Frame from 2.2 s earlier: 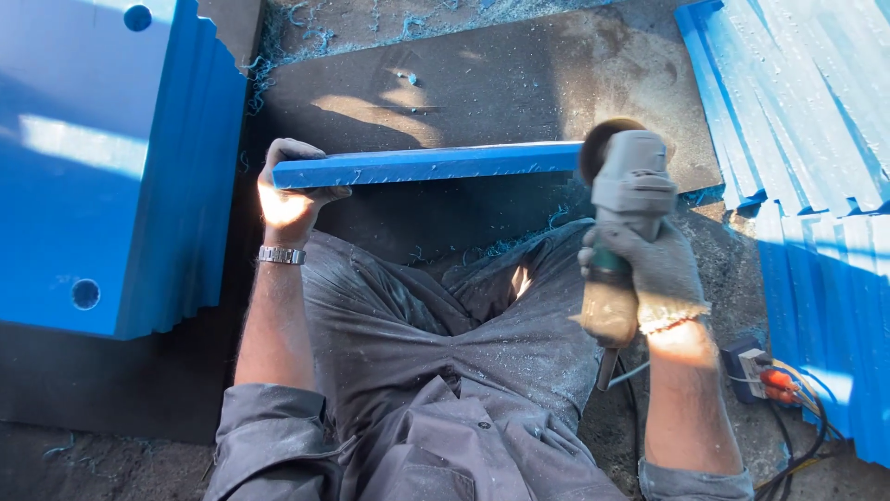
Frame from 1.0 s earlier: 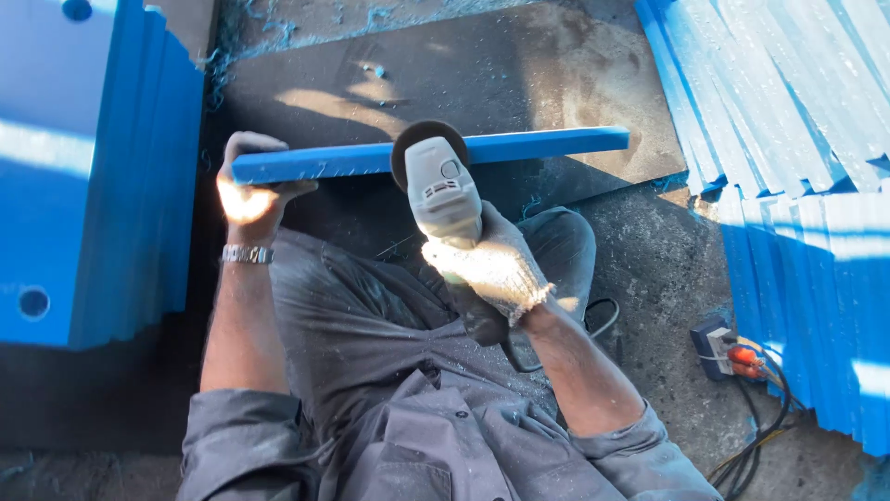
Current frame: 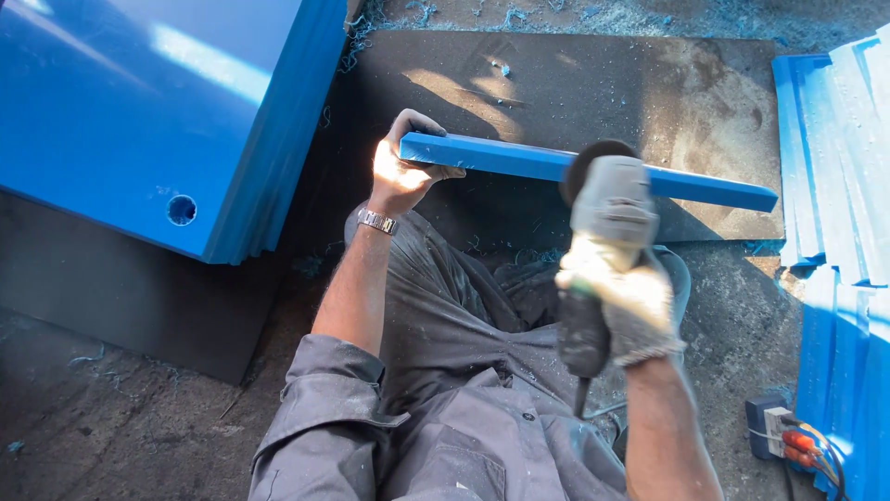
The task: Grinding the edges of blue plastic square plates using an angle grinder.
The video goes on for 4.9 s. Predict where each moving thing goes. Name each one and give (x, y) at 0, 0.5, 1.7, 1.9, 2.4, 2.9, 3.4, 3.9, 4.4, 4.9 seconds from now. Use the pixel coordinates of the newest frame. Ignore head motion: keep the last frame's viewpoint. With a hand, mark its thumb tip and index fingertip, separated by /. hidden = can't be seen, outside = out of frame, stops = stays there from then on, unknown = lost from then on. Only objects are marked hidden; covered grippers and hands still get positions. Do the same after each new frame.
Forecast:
blue plastic square plate: (584, 170) (585, 175) (584, 170) (584, 172) (580, 175) (574, 183) (569, 173) (569, 177) (567, 163) (602, 150)
angle grinder: (601, 253) (476, 230) (471, 216) (516, 234) (529, 246) (446, 278) (598, 287) (632, 289) (827, 297) (777, 356)
left hand: (464, 171)/(441, 136) (458, 168)/(437, 137) (465, 165)/(441, 134) (465, 168)/(440, 135) (469, 174)/(438, 136) (460, 188)/(440, 153) (465, 186)/(443, 145) (461, 185)/(439, 143) (460, 167)/(434, 125) (577, 155)/(614, 113)
right hand: (569, 264)/(575, 240) (456, 250)/(480, 219) (448, 242)/(472, 207) (488, 249)/(506, 217) (501, 258)/(516, 231) (426, 286)/(441, 265) (590, 280)/(581, 267) (618, 288)/(621, 262) (831, 317)/(799, 285) (802, 376)/(755, 346)

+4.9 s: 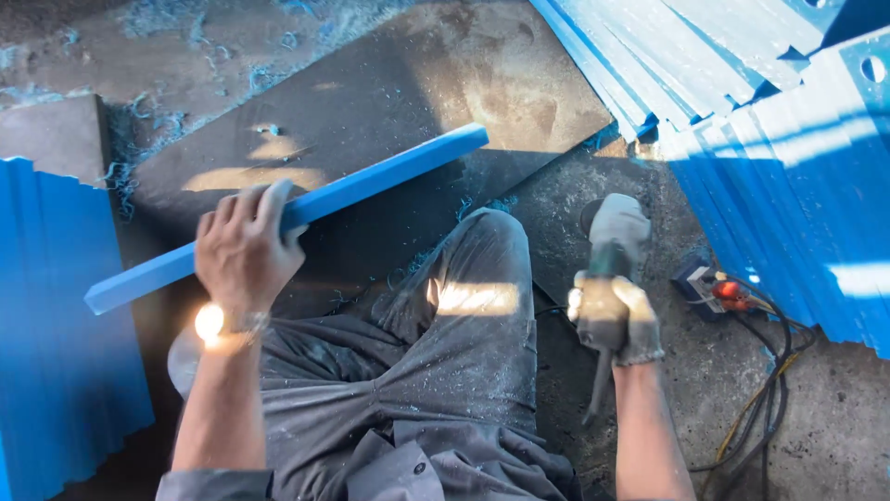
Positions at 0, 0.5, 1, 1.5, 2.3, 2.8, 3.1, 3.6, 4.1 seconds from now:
blue plastic square plate: (306, 209) (297, 199) (291, 203) (266, 231) (245, 276) (359, 191) (363, 179) (338, 169) (341, 182)
angle grinder: (609, 267) (603, 235) (600, 234) (601, 244) (601, 244) (601, 244) (601, 244) (600, 238) (606, 234)
left hand: (291, 224)/(281, 179) (461, 146)/(442, 115) (466, 149)/(437, 116) (441, 177)/(418, 154) (282, 320)/(201, 294) (286, 279)/(229, 245) (282, 263)/(220, 233) (246, 234)/(185, 213) (224, 220)/(196, 216)
right hand: (629, 279)/(594, 265) (578, 269)/(627, 232) (587, 276)/(610, 238) (560, 265)/(588, 246) (428, 164)/(409, 171) (525, 84)/(514, 84) (519, 138)/(522, 103) (570, 250)/(592, 242) (583, 253)/(617, 247)

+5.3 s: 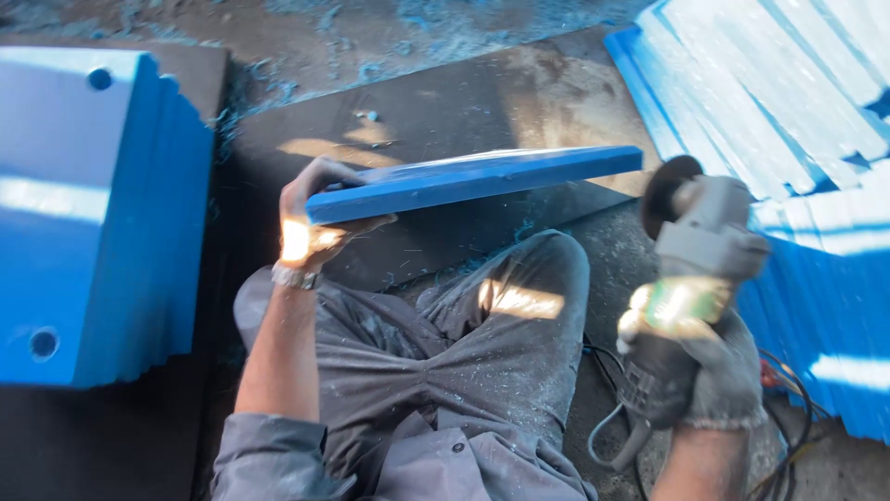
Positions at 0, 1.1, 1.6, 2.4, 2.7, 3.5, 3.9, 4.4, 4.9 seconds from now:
blue plastic square plate: (473, 177) (472, 191) (469, 192) (483, 183) (469, 188) (478, 188) (481, 184) (494, 189) (477, 195)
angle grinder: (688, 285) (638, 267) (555, 266) (443, 276) (517, 275) (420, 293) (535, 290) (380, 342) (622, 303)
left hand: (394, 225)/(360, 184) (391, 230)/(356, 193) (393, 232)/(358, 196) (390, 218)/(357, 193) (394, 225)/(364, 197) (398, 226)/(371, 195) (402, 226)/(375, 193) (396, 223)/(380, 206) (397, 239)/(374, 219)
right hand: (695, 329)/(665, 296) (611, 306)/(621, 266) (542, 317)/(558, 266) (436, 332)/(457, 270) (490, 316)/(500, 279) (405, 342)/(438, 281) (504, 333)/(523, 286) (373, 390)/(394, 328) (600, 316)/(602, 287)

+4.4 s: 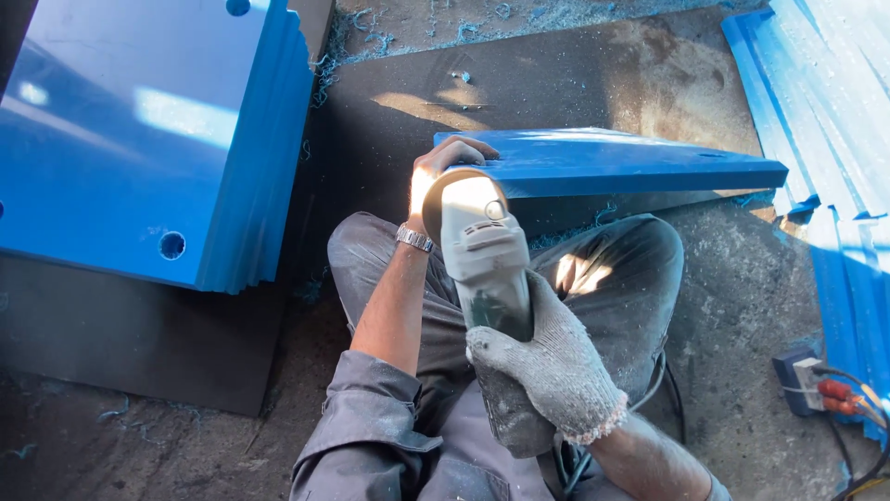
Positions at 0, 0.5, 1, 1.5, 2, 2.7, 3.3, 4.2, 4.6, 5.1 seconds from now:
blue plastic square plate: (605, 163) (567, 171) (539, 175) (536, 135) (472, 110) (473, 100) (455, 73) (404, 167) (388, 211) (277, 198)
angle grinder: (489, 292) (753, 290) (765, 284) (876, 308) (751, 273) (743, 273) outside stops
left hand: (496, 185)/(481, 167) (497, 201)/(474, 178) (493, 203)/(467, 175) (548, 125)/(534, 101) (707, 125)/(710, 72) (752, 105)/(728, 62) (691, 85)/(685, 60) (396, 192)/(303, 146) (286, 351)/(214, 281) (192, 343)/(139, 328)
right hand: (478, 337)/(495, 283) (714, 302)/(711, 275) (705, 312)/(711, 281) (846, 329)/(813, 298) (684, 311)/(742, 284) (687, 320)/(718, 291) (665, 255)/(686, 239) (503, 203)/(493, 222) (501, 185)/(515, 209) (355, 60)/(383, 74)

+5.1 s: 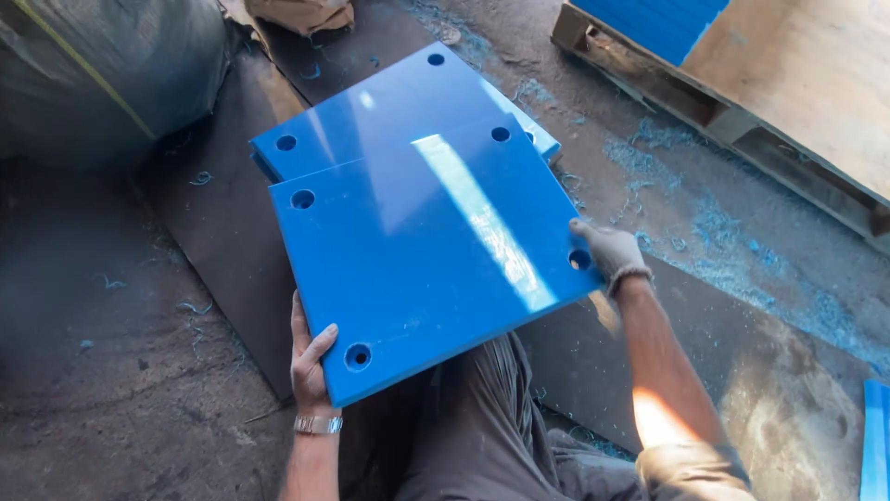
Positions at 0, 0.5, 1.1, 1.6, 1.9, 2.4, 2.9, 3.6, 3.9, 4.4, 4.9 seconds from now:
blue plastic square plate: (434, 253) (413, 205) (393, 166) (409, 155) stops
blue plastic square plate: outside outside outside outside outside outside outside outside outside outside (776, 484)
left hand: (334, 328)/(303, 286) (328, 269)/(292, 246) (319, 225)/(285, 211) (316, 226)/(291, 207) (451, 320)/(440, 285) outside outside outside outside outside (612, 399)/(610, 382)
right hand: (582, 221)/(589, 239) (566, 167)/(593, 171) (503, 141)/(522, 125) (441, 193)/(456, 154) (479, 305)/(496, 278) outside outside outside outside outside outside

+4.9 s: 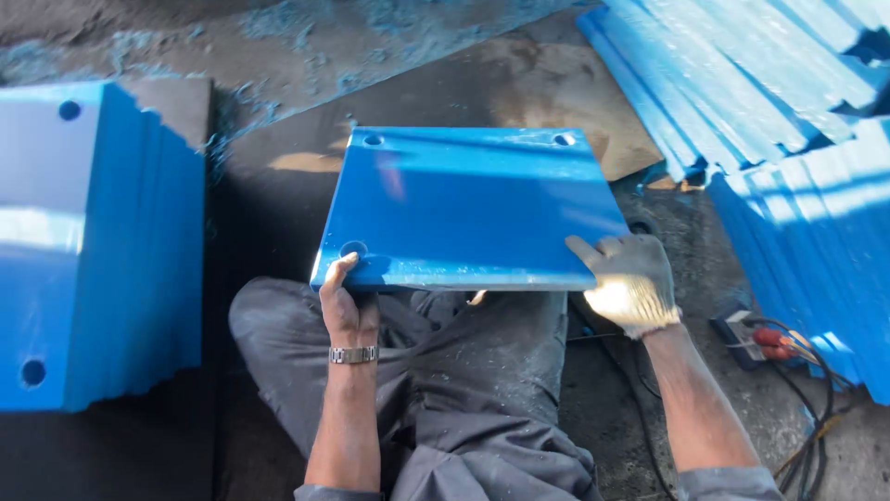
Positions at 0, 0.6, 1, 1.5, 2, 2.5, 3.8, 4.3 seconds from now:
blue plastic square plate: (466, 206) (417, 213) (404, 182) (460, 168) (476, 172) (490, 163) (443, 189) (425, 166)
angle grinder: (748, 300) (748, 300) (748, 300) (748, 300) (643, 259) (647, 263) (634, 240) (626, 239)
left hand: (354, 261)/(349, 249) (334, 282)/(331, 279) (423, 244)/(412, 217) (460, 197)/(438, 179) (452, 188)/(431, 174) (421, 189)/(400, 171) (464, 208)/(434, 190) (448, 169)/(440, 160)
right hand: (584, 272)/(572, 242) (567, 233)/(542, 202) (535, 175)/(534, 153) (541, 219)/(590, 172) (612, 299)/(658, 293) (602, 287)/(630, 287) (620, 273)/(613, 246) (619, 270)/(607, 240)

